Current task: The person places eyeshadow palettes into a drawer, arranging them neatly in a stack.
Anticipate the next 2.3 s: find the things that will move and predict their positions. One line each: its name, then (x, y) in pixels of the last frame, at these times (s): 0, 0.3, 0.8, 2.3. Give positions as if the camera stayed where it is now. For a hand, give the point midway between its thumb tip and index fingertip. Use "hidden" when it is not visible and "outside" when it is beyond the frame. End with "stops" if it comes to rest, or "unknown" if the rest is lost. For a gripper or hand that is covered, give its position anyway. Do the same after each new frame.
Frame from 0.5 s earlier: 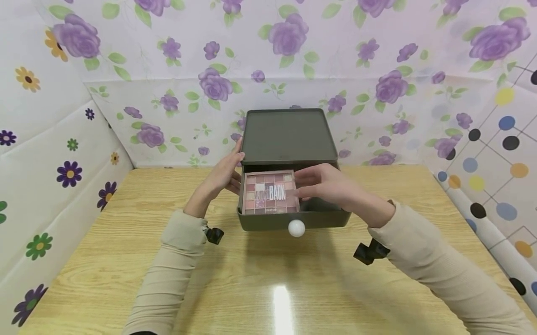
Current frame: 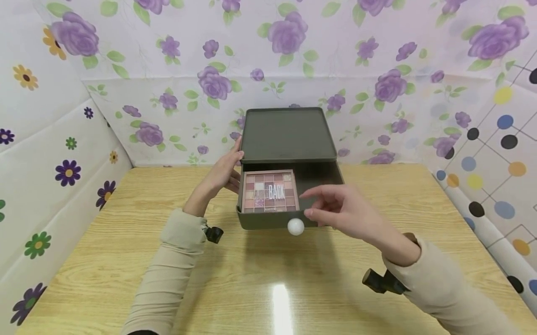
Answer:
dark green drawer with white knob: (294, 217) (294, 217) (295, 217) (288, 180)
right hand: (299, 206) (296, 223) (289, 229) (282, 189)

